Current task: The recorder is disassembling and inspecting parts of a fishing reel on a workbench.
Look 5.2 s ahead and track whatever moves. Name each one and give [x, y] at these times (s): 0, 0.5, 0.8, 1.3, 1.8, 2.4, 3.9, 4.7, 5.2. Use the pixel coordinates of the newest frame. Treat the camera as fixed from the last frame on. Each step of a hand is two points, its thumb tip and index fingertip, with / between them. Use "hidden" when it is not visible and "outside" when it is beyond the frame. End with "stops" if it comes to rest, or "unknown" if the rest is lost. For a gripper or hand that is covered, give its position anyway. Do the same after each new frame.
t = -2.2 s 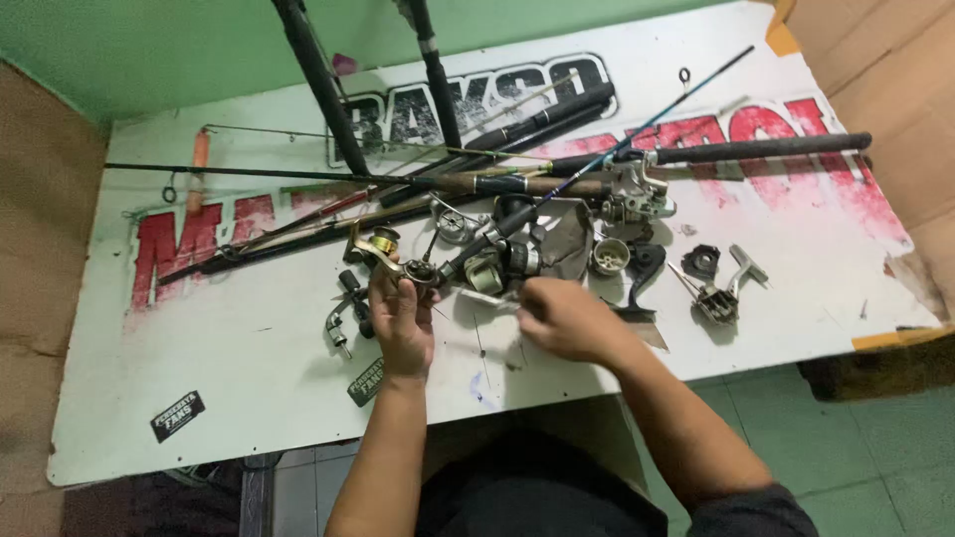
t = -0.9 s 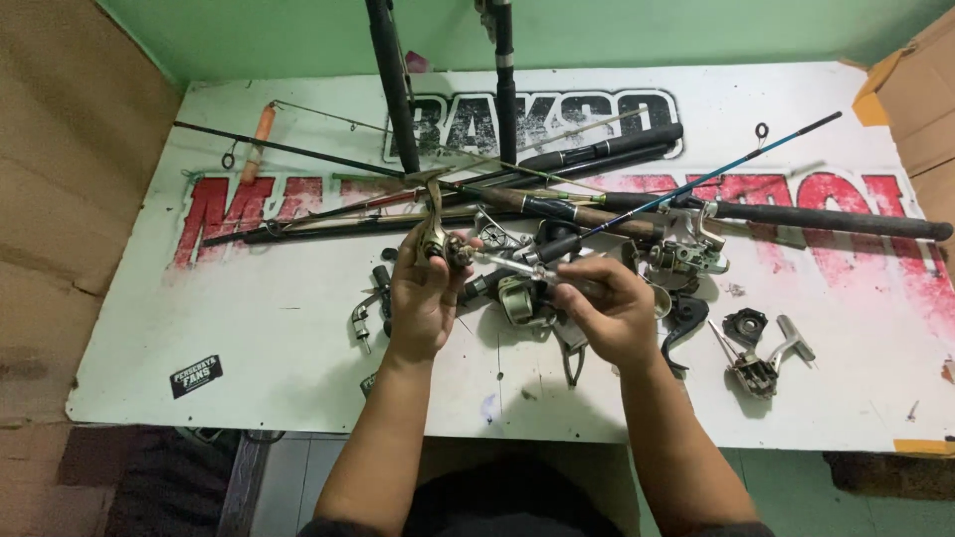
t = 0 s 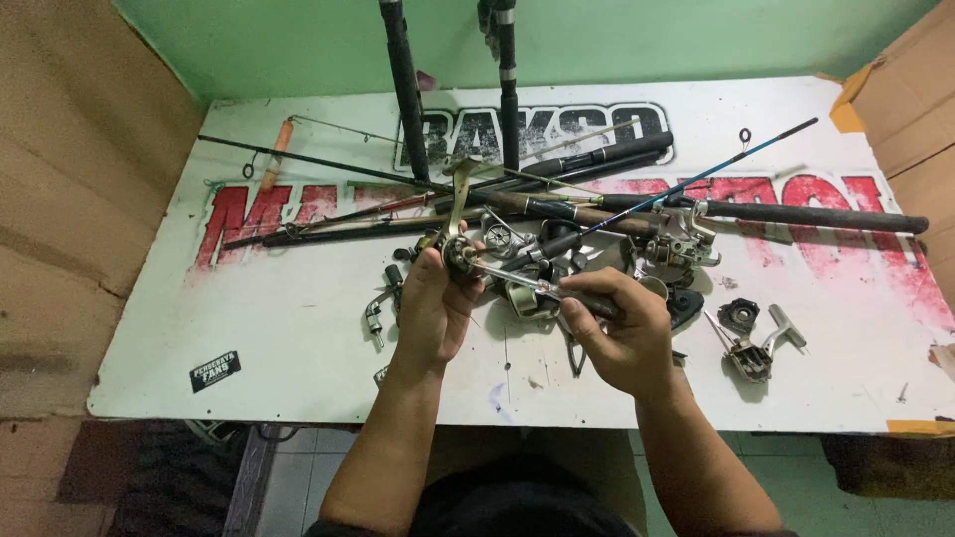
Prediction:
gold fishing reel body: [454, 248] [456, 256] [452, 261] [446, 267] [448, 270] [449, 272] [448, 277] [451, 276] [455, 286]
screwdriver with silver shaft: [552, 291] [556, 296] [551, 307] [547, 312] [550, 309] stops
left hand: [423, 253]/[457, 226] [457, 265]/[444, 225] [446, 267]/[452, 239] [460, 277]/[444, 249] [466, 282]/[457, 247] [473, 283]/[464, 252] [492, 298]/[462, 256] [494, 306]/[467, 262] [495, 308]/[468, 269]
right hand: [567, 297]/[562, 283] [565, 303]/[557, 290] [559, 320]/[551, 307] [550, 325]/[548, 309] [549, 320]/[552, 308] [553, 325]/[553, 303] [554, 319]/[550, 302] [557, 318]/[553, 302] [559, 310]/[554, 303]

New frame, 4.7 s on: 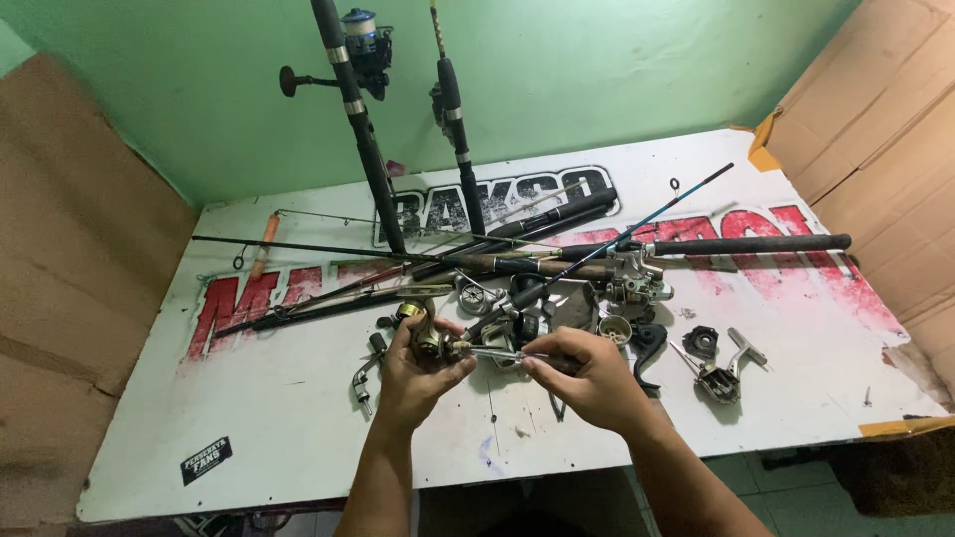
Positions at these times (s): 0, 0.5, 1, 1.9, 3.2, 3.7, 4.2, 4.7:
gold fishing reel body: [430, 342] [434, 350] [431, 349] [437, 348] [437, 318] [440, 321] [438, 320] [436, 329]
left hand: [472, 365]/[443, 327] [474, 367]/[445, 334] [478, 367]/[450, 335] [479, 369]/[452, 335] [415, 298]/[440, 294] [423, 298]/[444, 297] [431, 304]/[443, 300] [451, 324]/[447, 312]

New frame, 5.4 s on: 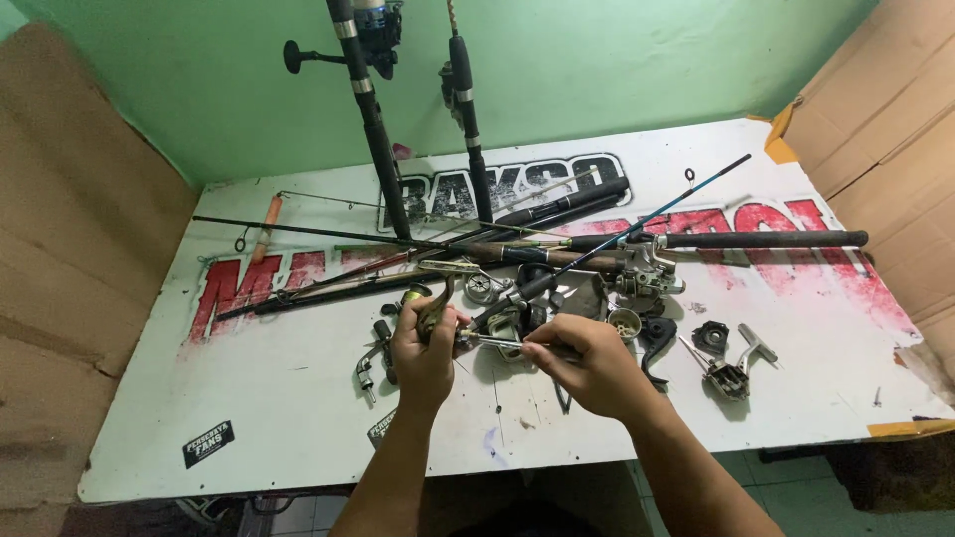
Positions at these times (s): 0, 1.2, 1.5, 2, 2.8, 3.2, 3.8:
left hand: [454, 312]/[452, 311] [449, 307]/[453, 314] [445, 305]/[447, 310] [443, 300]/[446, 304] [433, 287]/[446, 294] [444, 301]/[456, 304] [445, 303]/[456, 305]

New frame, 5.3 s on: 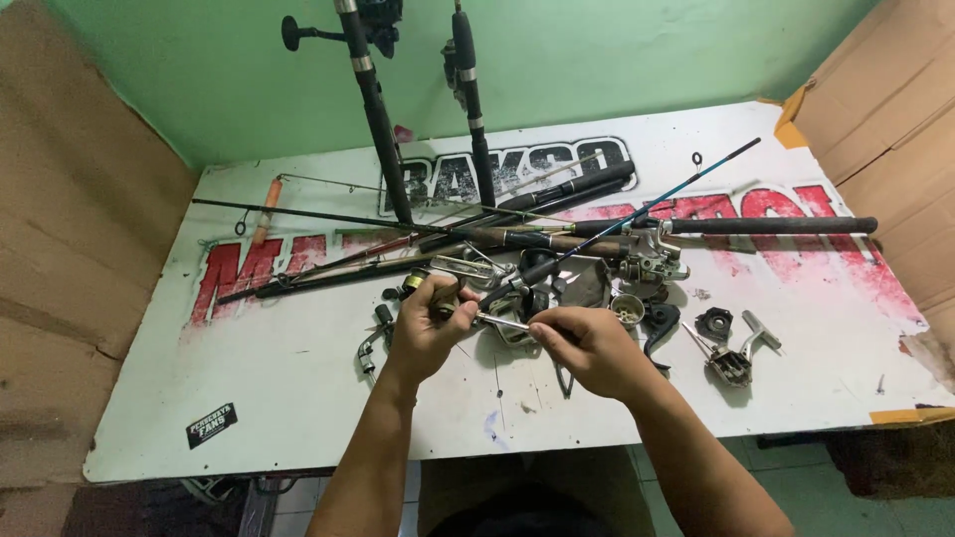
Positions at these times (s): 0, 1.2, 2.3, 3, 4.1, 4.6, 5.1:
screwdriver with silver shaft: [531, 328] [526, 324] [512, 330] [514, 330] [530, 321] stops
left hand: [475, 309]/[470, 301] [468, 308]/[466, 303] [421, 268]/[442, 278] [428, 271]/[440, 276] [470, 316]/[453, 276] [469, 326]/[455, 289] [469, 325]/[458, 288]
right hand: [538, 331]/[525, 331] [526, 322]/[530, 326] [515, 335]/[507, 321] [520, 337]/[510, 325] [535, 324]/[527, 324] stops

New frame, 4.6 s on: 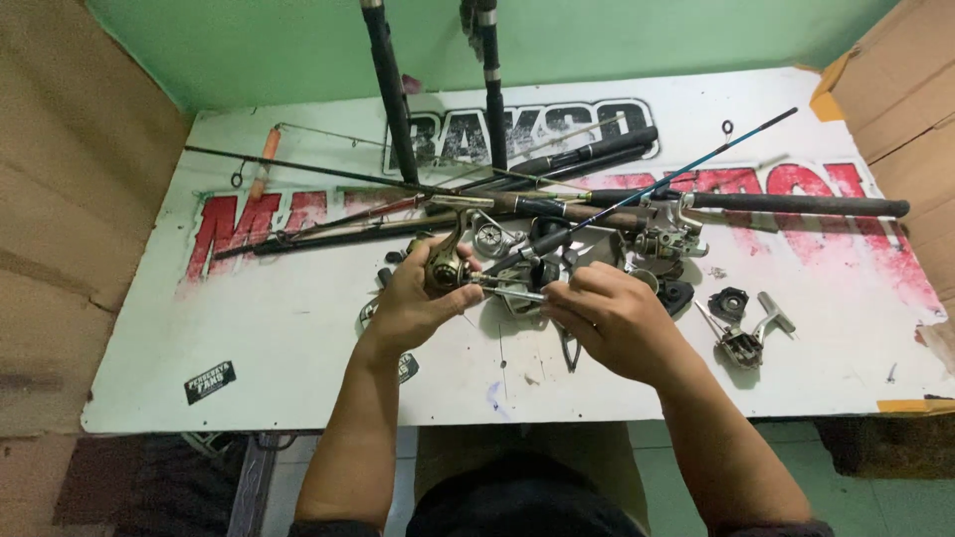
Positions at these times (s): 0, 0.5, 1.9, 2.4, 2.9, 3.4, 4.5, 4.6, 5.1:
gold fishing reel body: [448, 268] [448, 273] [449, 275] [428, 259] [434, 255] [435, 256] stops
left hand: [481, 296]/[467, 255] [480, 294]/[469, 254] [481, 291]/[463, 257] [464, 269]/[440, 235] [473, 275]/[436, 217] [475, 280]/[439, 216] [480, 291]/[453, 229] [477, 290]/[448, 227] [473, 286]/[446, 230]

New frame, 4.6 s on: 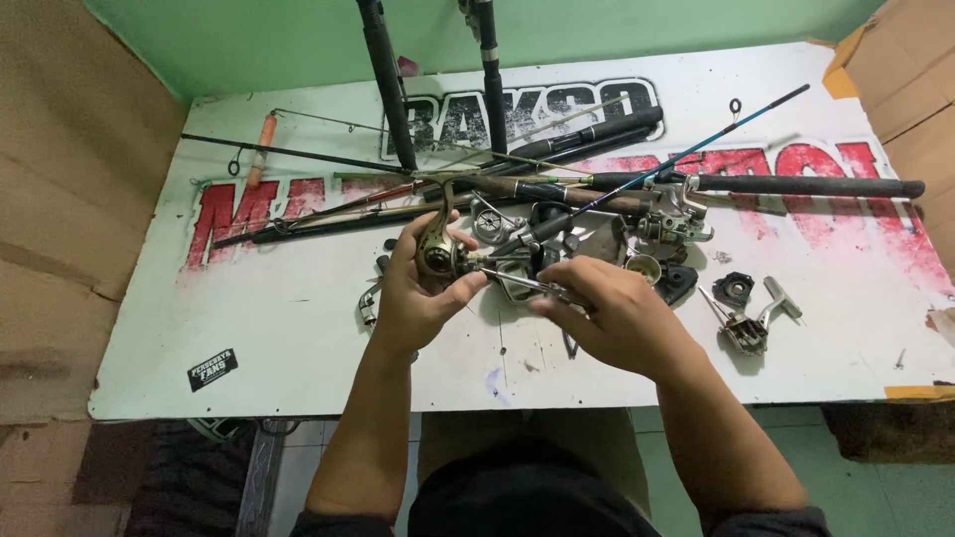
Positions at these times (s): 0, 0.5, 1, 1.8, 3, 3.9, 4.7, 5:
left hand: [480, 280]/[449, 215] [476, 276]/[447, 217] [436, 263]/[431, 204] [450, 273]/[441, 207] [472, 284]/[442, 213] [478, 290]/[452, 219] [484, 288]/[458, 227] [488, 290]/[461, 232]
right hand: [538, 302]/[543, 281] [549, 276]/[544, 280] [552, 285]/[543, 266] [543, 289]/[536, 282] [555, 292]/[551, 283] [557, 298]/[556, 291] [555, 297]/[556, 298] [552, 303]/[565, 296]

